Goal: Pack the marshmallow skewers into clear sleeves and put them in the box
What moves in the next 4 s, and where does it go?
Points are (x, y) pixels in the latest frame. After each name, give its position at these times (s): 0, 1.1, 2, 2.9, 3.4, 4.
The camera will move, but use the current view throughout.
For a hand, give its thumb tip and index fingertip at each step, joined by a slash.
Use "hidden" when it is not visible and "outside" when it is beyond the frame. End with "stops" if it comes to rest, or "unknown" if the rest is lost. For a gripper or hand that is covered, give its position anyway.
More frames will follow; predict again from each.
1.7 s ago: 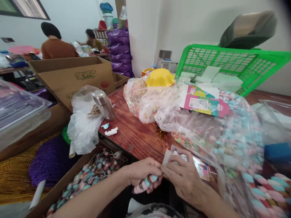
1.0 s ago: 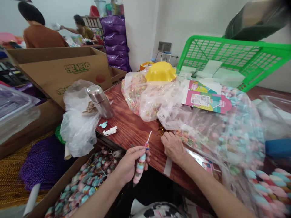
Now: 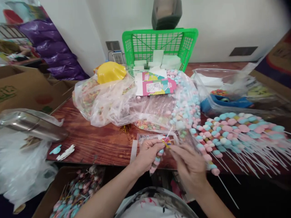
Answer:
sleeved marshmallow skewer: (158, 159) (165, 158) (157, 159) (117, 169) hidden hidden
gold twist tie: (167, 144) (170, 152) hidden (123, 169) hidden hidden
left hand: (165, 143)/(163, 148) (172, 157)/(169, 169) (164, 175)/(157, 166) (120, 172)/(125, 172) (154, 157)/(156, 156) (158, 144)/(161, 146)
right hand: (176, 152)/(171, 147) (180, 159)/(170, 162) unknown

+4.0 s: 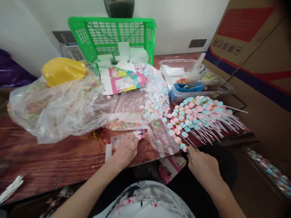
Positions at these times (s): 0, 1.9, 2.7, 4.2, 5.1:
pink, blue and yellow marshmallow skewer: (178, 140) (166, 142) (137, 143) (147, 158) (152, 161)
clear printed sleeve: (129, 138) (130, 140) (123, 143) (139, 162) (142, 164)
left hand: (133, 143)/(136, 144) (129, 143)/(126, 145) (129, 145)/(127, 147) (149, 174)/(156, 146) (153, 180)/(156, 142)
right hand: (190, 154)/(188, 154) (183, 150)/(179, 148) (156, 144)/(151, 144) (165, 155)/(162, 156) (180, 160)/(168, 162)

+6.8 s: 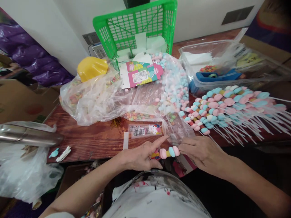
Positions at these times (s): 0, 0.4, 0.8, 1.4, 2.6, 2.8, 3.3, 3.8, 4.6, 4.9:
pink, blue and yellow marshmallow skewer: (163, 153) (160, 157) (156, 149) (141, 143) (142, 145) (145, 146) (137, 148) (125, 159) (106, 172) (100, 159)
clear printed sleeve: (154, 155) (155, 157) (149, 152) (140, 143) (142, 145) (145, 146) (137, 148) (125, 159) (105, 173) (98, 169)
left hand: (164, 171)/(168, 135) (166, 170)/(171, 135) (160, 161)/(169, 129) (148, 156)/(148, 148) (151, 144)/(153, 146) (149, 138)/(150, 147) (139, 136)/(144, 141) (135, 146)/(136, 152) (118, 159)/(117, 165) (105, 151)/(106, 161)
right hand: (187, 148)/(181, 154) (185, 160)/(177, 160) (167, 145)/(163, 151) (160, 138)/(153, 141) (158, 133)/(155, 139) (153, 133)/(149, 136) (142, 136)/(139, 138) (142, 142)/(133, 141) (120, 152)/(120, 158) (114, 136)/(117, 140)

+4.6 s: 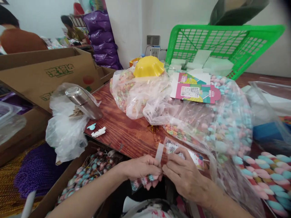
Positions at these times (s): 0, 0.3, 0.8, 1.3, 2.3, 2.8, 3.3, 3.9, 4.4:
pink, blue and yellow marshmallow skewer: (146, 180) (138, 158) (130, 155) (132, 154) (198, 167) (212, 184) (206, 211) (234, 159) (245, 166)
clear printed sleeve: (145, 180) (139, 170) (130, 156) (132, 155) (199, 166) (212, 184) (205, 210) (234, 159) (245, 166)
gold twist tie: hidden hidden hidden hidden (202, 160) (219, 171) hidden hidden hidden
left hand: (163, 173)/(159, 179) (148, 153)/(145, 164) (136, 140)/(137, 145) (138, 140)/(139, 143) (205, 164)/(201, 173) (228, 183)/(217, 191) outside (238, 188)/(233, 185) (242, 188)/(240, 165)
right hand: (169, 168)/(164, 172) (158, 141)/(158, 146) (157, 127)/(156, 129) (153, 138)/(151, 139) (215, 171)/(215, 157) (226, 185)/(222, 188) outside (240, 163)/(232, 167) (247, 185)/(243, 191)

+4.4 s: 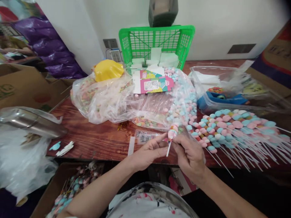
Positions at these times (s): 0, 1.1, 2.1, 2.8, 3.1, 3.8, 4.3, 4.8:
pink, blue and red marshmallow skewer: hidden hidden (204, 137) (204, 137) (191, 144) (170, 145) (166, 145) (173, 152)
clear printed sleeve: (149, 137) (149, 137) (149, 137) (149, 135) (151, 137) (154, 141) (151, 141) (162, 149)
left hand: (168, 147)/(172, 133) (86, 196)/(89, 195) (153, 138)/(154, 141) (149, 139)/(150, 141) (149, 138)/(149, 140) (151, 140)/(152, 142) (155, 144)/(160, 138) (173, 167)/(169, 157)
right hand: (175, 144)/(173, 149) (137, 174)/(132, 176) (212, 152)/(212, 155) (229, 155)/(226, 155) (220, 162)/(217, 162) (201, 154)/(191, 153) (195, 154)/(188, 152) (210, 160)/(198, 159)

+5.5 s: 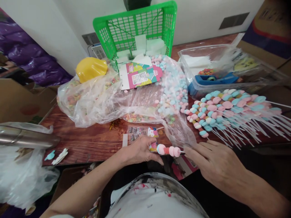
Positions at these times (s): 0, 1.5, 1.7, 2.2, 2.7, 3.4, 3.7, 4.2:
pink, blue and red marshmallow skewer: (165, 150) (173, 161) (172, 158) (167, 142) (165, 144) (166, 150) (166, 151) (162, 155)
clear printed sleeve: (153, 148) (162, 159) (163, 160) (157, 142) (153, 143) (155, 147) (158, 151) (160, 155)
left hand: (165, 165)/(159, 153) (173, 183)/(183, 158) (176, 182)/(183, 148) (155, 153)/(156, 132) (153, 146)/(153, 142) (152, 147)/(155, 145) (163, 160)/(159, 155) (169, 170)/(161, 158)
right hand: (202, 154)/(185, 153) (202, 159)/(196, 166) (198, 150)/(189, 157) (189, 142)/(188, 148) (188, 148)/(181, 148) (194, 162)/(183, 156) (195, 154)/(185, 150) (185, 163)/(175, 159)

